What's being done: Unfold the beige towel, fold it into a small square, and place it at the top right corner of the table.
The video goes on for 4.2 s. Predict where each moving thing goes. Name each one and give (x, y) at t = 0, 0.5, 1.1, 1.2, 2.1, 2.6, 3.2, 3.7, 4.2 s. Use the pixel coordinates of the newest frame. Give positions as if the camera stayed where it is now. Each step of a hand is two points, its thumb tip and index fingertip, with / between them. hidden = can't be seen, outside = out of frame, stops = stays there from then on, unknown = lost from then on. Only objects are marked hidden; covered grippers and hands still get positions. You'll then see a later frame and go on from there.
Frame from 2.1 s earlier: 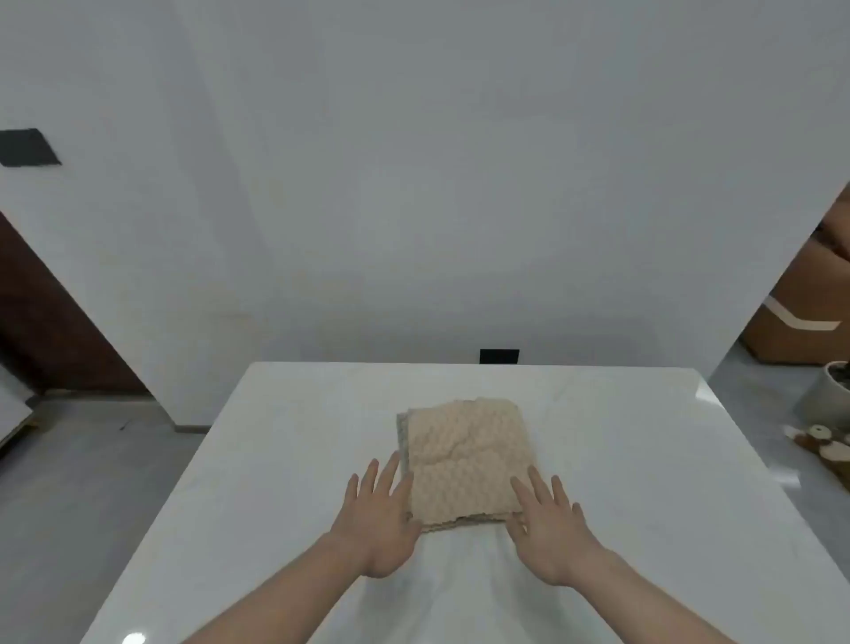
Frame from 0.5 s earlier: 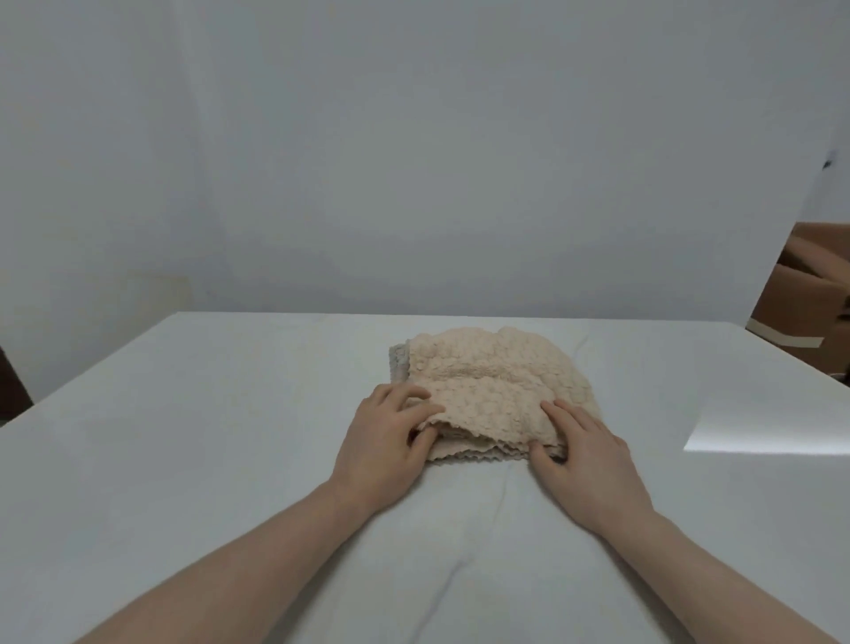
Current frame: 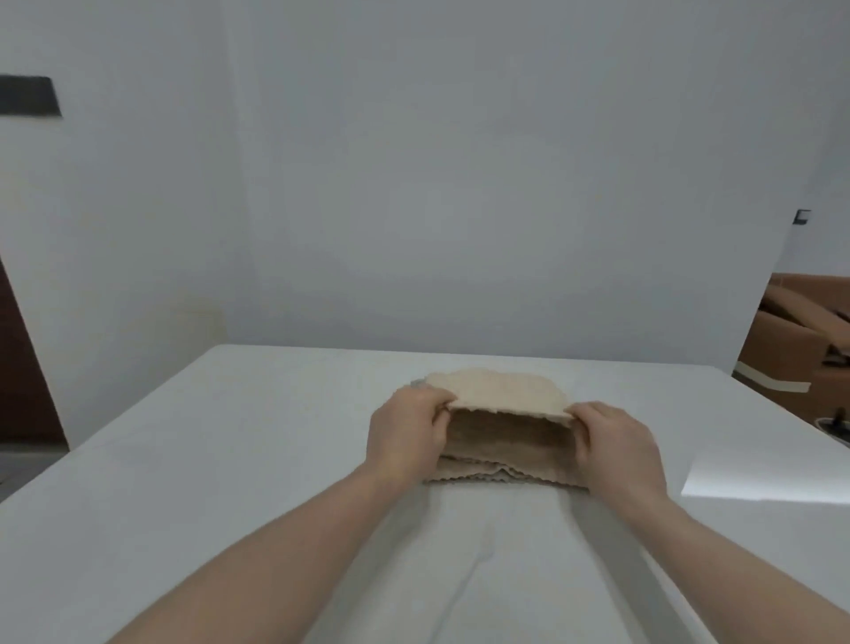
beige textured towel: (502, 396) (465, 425) (422, 613) (427, 614) (440, 622) outside outside (444, 593) (430, 591)
left hand: (444, 404)/(457, 393) (366, 293)/(379, 301) (307, 426)/(274, 456) (315, 437)/(288, 462) (327, 519)/(329, 527) outside (406, 637)/(407, 563) (423, 596)/(412, 526) (373, 574)/(355, 513)
right hand: (581, 433)/(568, 422) (611, 350)/(581, 337) (537, 441)/(528, 445) (530, 448)/(527, 454) (549, 531)/(537, 534) outside outside/(485, 589) (470, 598)/(485, 531) (481, 594)/(504, 524)

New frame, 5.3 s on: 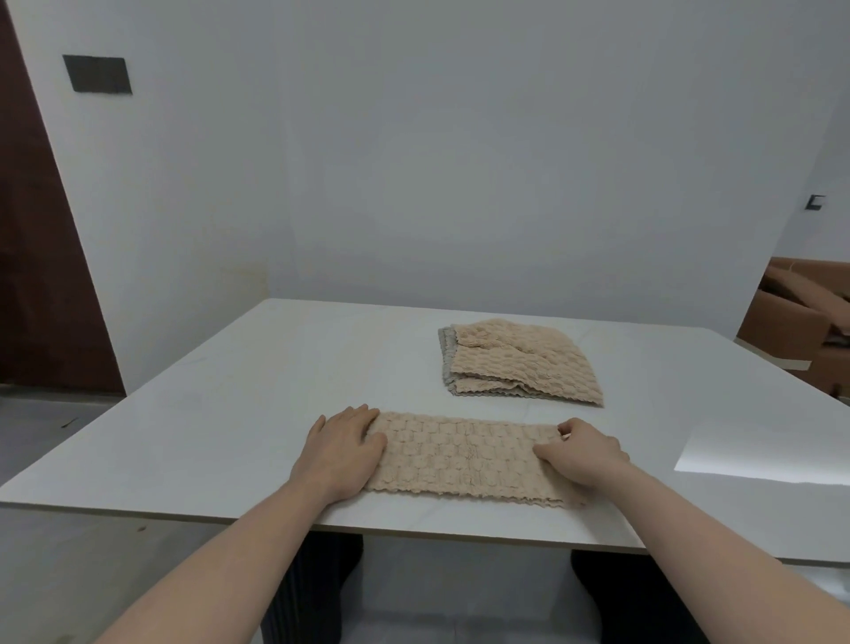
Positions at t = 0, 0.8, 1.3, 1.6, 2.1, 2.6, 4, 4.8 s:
beige textured towel: (467, 458) (450, 448) (416, 459) (419, 445) (412, 449) (422, 450) stops
left hand: (377, 430)/(376, 403) (378, 432)/(380, 401) (379, 420)/(389, 434) (386, 420)/(381, 439) (389, 428)/(394, 409) (404, 442)/(395, 405) (378, 434)/(372, 432) (382, 444)/(368, 462)
right hand: (537, 445)/(554, 432) (490, 392)/(510, 371) (398, 408)/(419, 386) (449, 388)/(442, 371) (429, 455)/(438, 414) (433, 468)/(447, 422) (445, 451)/(457, 413) (444, 453)/(452, 460)

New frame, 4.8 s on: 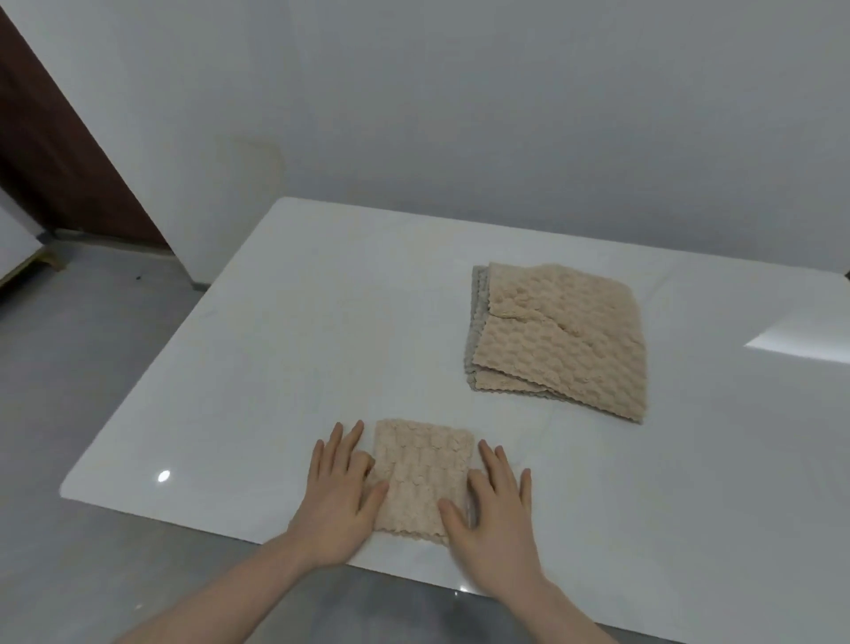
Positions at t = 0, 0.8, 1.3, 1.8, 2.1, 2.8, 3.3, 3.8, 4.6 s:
beige textured towel: (422, 479) (563, 514) (812, 522) outside outside outside outside outside (836, 308)
left hand: (383, 478)/(371, 481) (516, 547)/(530, 521) (814, 575)/(807, 541) outside outside outside outside outside outside/(829, 305)
right hand: (444, 501)/(455, 488) (643, 548)/(632, 518) outside outside outside outside outside outside outside/(847, 287)

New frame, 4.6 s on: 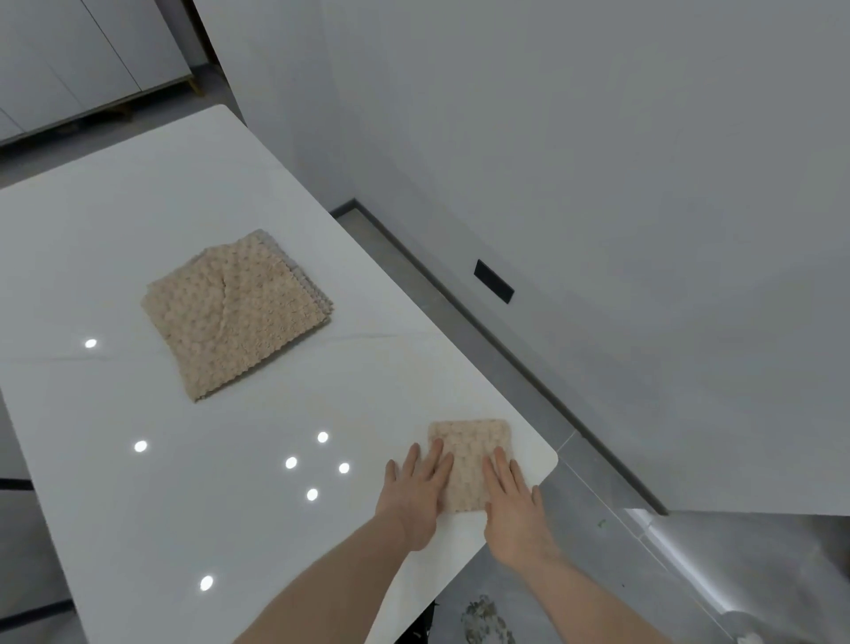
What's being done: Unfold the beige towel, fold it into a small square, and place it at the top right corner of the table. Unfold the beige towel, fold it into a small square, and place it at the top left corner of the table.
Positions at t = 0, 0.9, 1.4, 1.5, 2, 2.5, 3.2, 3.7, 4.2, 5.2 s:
left hand: (426, 500)/(445, 449) (286, 609)/(304, 522) (114, 610)/(168, 538) (87, 614)/(141, 540) (4, 641)/(64, 564) outside outside outside outside/(39, 296) (147, 303)/(163, 295)
right hand: (501, 506)/(492, 452) (436, 564)/(432, 496) (290, 615)/(317, 534) (262, 638)/(293, 551) outside/(255, 589) (42, 626)/(108, 550) outside/(9, 522) outside/(57, 419) (25, 413)/(86, 383) (164, 361)/(192, 347)

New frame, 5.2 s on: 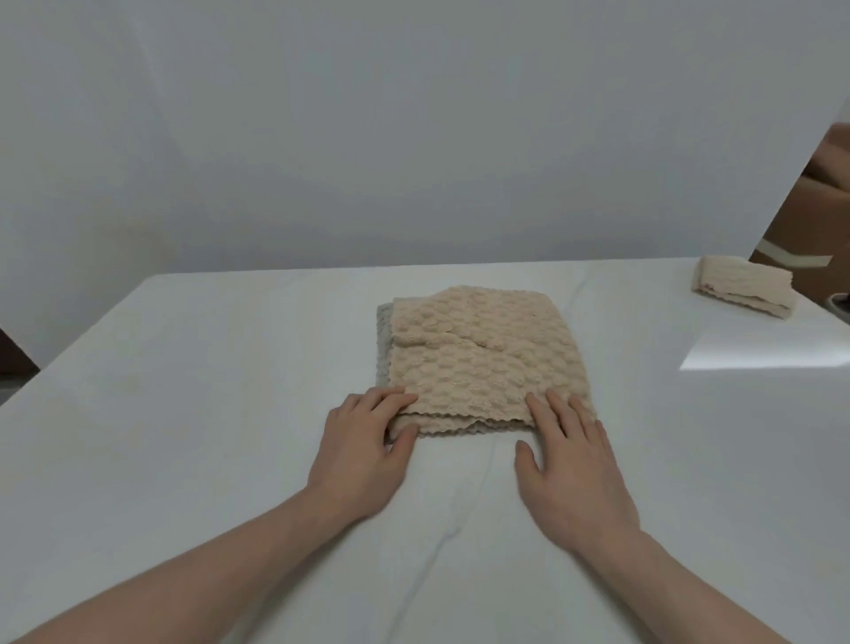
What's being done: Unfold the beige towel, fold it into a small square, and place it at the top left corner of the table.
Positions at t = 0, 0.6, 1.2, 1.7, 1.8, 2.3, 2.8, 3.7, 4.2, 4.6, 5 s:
beige textured towel: (485, 356) (485, 358) (482, 352) (482, 360) (482, 368) (477, 416) (474, 514) (442, 527) (439, 503) (436, 517) (434, 590)
left hand: (411, 422)/(416, 396) (388, 419)/(391, 429) (380, 406)/(388, 410) (389, 435)/(408, 425) (390, 444)/(408, 436) (365, 538)/(381, 535) outside (254, 445)/(263, 462) (265, 411)/(271, 427) (244, 481)/(249, 499) outside
right hand: (528, 440)/(536, 389) (533, 452)/(540, 406) (562, 431)/(551, 415) (588, 433)/(573, 409) (589, 441)/(573, 417) (597, 535)/(579, 533) outside (562, 444)/(556, 467) (552, 414)/(538, 425) (588, 488)/(568, 499) outside

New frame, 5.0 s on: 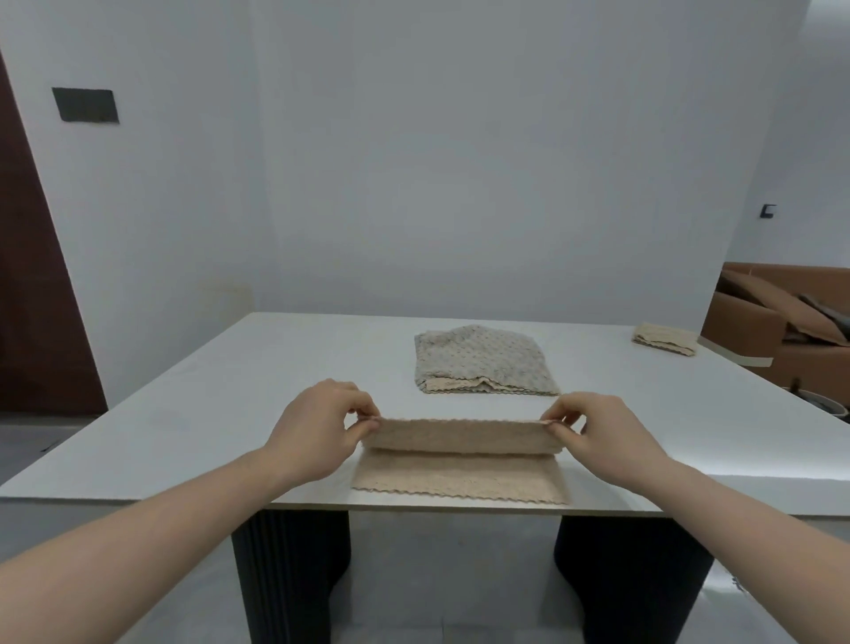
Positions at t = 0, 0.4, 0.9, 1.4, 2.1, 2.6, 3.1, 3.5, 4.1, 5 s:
beige textured towel: (461, 455) (459, 457) (461, 433) (459, 457) (457, 460) (466, 454) (467, 441) (457, 443) (456, 444) (461, 438)
left hand: (376, 417)/(376, 424) (377, 451)/(373, 456) (383, 357)/(388, 360) (369, 473)/(368, 469) (381, 470)/(363, 483) (459, 457)/(454, 424) (460, 439)/(446, 405) (427, 436)/(401, 403) (389, 424)/(365, 405) (372, 429)/(370, 406)
right hand: (552, 425)/(544, 428) (553, 480)/(555, 483) (554, 391)/(548, 394) (563, 492)/(552, 490) (547, 499)/(547, 500) (483, 455)/(495, 422) (486, 437)/(500, 406) (494, 441)/(515, 411) (516, 433)/(541, 425) (525, 415)/(534, 417)

